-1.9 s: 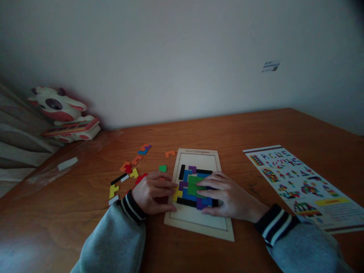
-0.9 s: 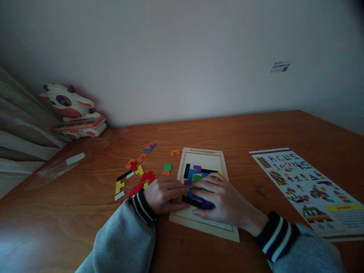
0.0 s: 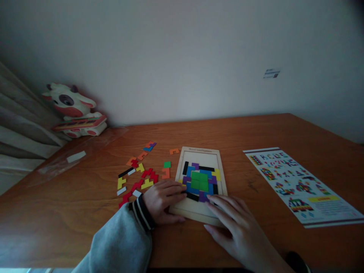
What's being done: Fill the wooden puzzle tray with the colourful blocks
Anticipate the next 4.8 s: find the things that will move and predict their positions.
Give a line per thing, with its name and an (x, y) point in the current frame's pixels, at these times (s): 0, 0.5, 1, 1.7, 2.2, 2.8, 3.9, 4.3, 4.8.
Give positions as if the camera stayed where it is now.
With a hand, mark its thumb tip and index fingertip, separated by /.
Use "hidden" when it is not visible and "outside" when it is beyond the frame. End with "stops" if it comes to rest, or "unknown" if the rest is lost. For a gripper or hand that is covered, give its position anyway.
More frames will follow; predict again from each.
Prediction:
left hand: (183, 221)/(188, 197) (184, 220)/(186, 200) (183, 218)/(187, 198) (184, 222)/(190, 197) (185, 222)/(190, 197) (185, 224)/(190, 197) (154, 185)/(155, 177) (151, 185)/(154, 179) (149, 182)/(155, 176)
right hand: (210, 223)/(205, 205) (193, 219)/(187, 206) (195, 218)/(188, 202) (224, 215)/(215, 205) (210, 224)/(201, 207) (212, 223)/(204, 202) (229, 212)/(223, 196) stops

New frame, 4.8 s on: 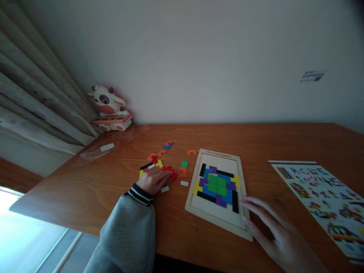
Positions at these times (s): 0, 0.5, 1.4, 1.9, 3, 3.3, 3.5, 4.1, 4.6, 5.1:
yellow puzzle block: hidden hidden (237, 218) (232, 217) (230, 217) (228, 215) (229, 215) (228, 215) (230, 216) (232, 217)
left hand: (168, 177)/(173, 173) (171, 178)/(176, 177) (233, 236)/(232, 224) (226, 235)/(228, 225) (222, 222)/(226, 213) (222, 222)/(226, 209) (222, 222)/(226, 210) (222, 224)/(227, 211) (222, 225)/(226, 212) (222, 227)/(228, 217)
right hand: (249, 221)/(243, 203) (248, 220)/(241, 204) (245, 223)/(237, 211) (243, 231)/(234, 221) (239, 221)/(228, 209) (240, 220)/(229, 209) (241, 220)/(230, 211) (241, 221)/(230, 210) (240, 222)/(228, 207) (240, 223)/(230, 207)

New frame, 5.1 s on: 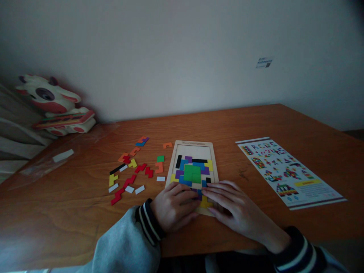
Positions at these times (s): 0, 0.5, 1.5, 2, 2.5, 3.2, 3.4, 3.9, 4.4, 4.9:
yellow puzzle block: (205, 202) (206, 203) (202, 206) (199, 208) (202, 207) stops
long black bar block: hidden hidden (188, 191) (188, 193) (182, 194) (182, 195) (182, 196) stops
blue L-shaped block: (184, 182) (184, 182) (184, 185) (183, 186) (183, 186) (183, 186) (183, 186) (182, 188) (185, 190) (185, 190)
left hand: (197, 214)/(202, 203) (197, 214)/(203, 203) (182, 200)/(188, 190) (183, 203)/(188, 198) (169, 196)/(176, 190) (169, 201)/(175, 195) (169, 201)/(175, 195) (170, 201)/(175, 196) (179, 197)/(185, 182) (179, 200)/(185, 188)
right hand: (213, 205)/(203, 193) (215, 205)/(205, 193) (204, 208)/(194, 197) (204, 212)/(193, 202) (205, 212)/(194, 199) (204, 214)/(194, 203) (201, 214)/(192, 198) (195, 216)/(187, 201) (195, 204)/(188, 185) (195, 207)/(187, 191)

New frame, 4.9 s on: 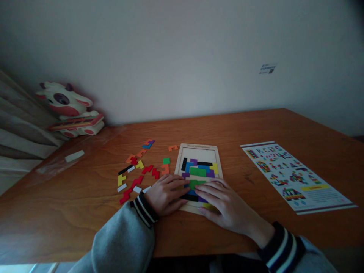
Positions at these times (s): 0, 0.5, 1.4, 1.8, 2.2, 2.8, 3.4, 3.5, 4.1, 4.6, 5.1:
left hand: (186, 201)/(192, 190) (194, 192)/(196, 176) (192, 193)/(196, 184) (189, 202)/(193, 186) (187, 201)/(189, 187) (185, 202)/(186, 185) (186, 199)/(186, 185) (180, 190)/(181, 181) (118, 193)/(122, 186) (120, 191)/(127, 187) (123, 192)/(126, 187)
right hand: (201, 208)/(194, 192) (201, 191)/(197, 176) (204, 197)/(197, 182) (204, 200)/(197, 190) (204, 205)/(197, 193) (204, 205)/(196, 192) (207, 210)/(197, 200) (207, 210)/(198, 200) (186, 192)/(184, 192) (165, 183)/(168, 184) (152, 193)/(149, 188)

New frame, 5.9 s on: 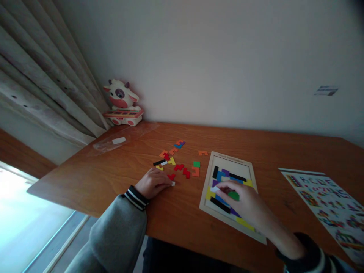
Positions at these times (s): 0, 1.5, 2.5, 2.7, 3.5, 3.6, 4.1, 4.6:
white rectangular block: (215, 189) (230, 198) (226, 211) (226, 211) (221, 207) (220, 207) (229, 212) (229, 212)
white rectangular block: (215, 189) (228, 198) hidden hidden hidden hidden hidden hidden
white rectangular block: (172, 184) (226, 197) hidden hidden hidden hidden hidden hidden
left hand: (170, 185)/(173, 184) (232, 202)/(230, 198) (218, 215)/(221, 215) (218, 217)/(221, 215) (209, 210)/(213, 211) (208, 209)/(212, 210) (213, 216)/(216, 216) (222, 223)/(225, 222)
right hand: (214, 190)/(212, 190) (233, 202)/(229, 199) (236, 213)/(232, 213) (237, 217)/(230, 214) (232, 227)/(221, 217) (231, 227)/(220, 217) (243, 231)/(231, 219) (262, 230)/(251, 218)

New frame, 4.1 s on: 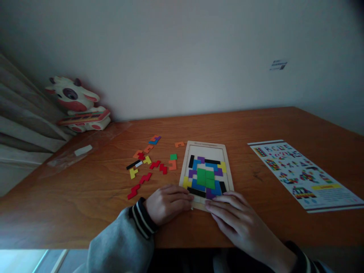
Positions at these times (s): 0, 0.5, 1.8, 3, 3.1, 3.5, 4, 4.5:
left hand: (188, 208)/(191, 207) (197, 213)/(199, 211) (191, 201)/(195, 199) (186, 195)/(188, 194) (185, 195)/(187, 194) (180, 190)/(184, 188) (187, 186)/(191, 183) (187, 189)/(190, 187)
right hand: (216, 214)/(204, 207) (232, 209)/(222, 200) (222, 214)/(210, 206) (201, 209)/(194, 201) (202, 209)/(194, 202) (205, 207)/(198, 198) (200, 205)/(195, 192) (201, 203)/(196, 192)

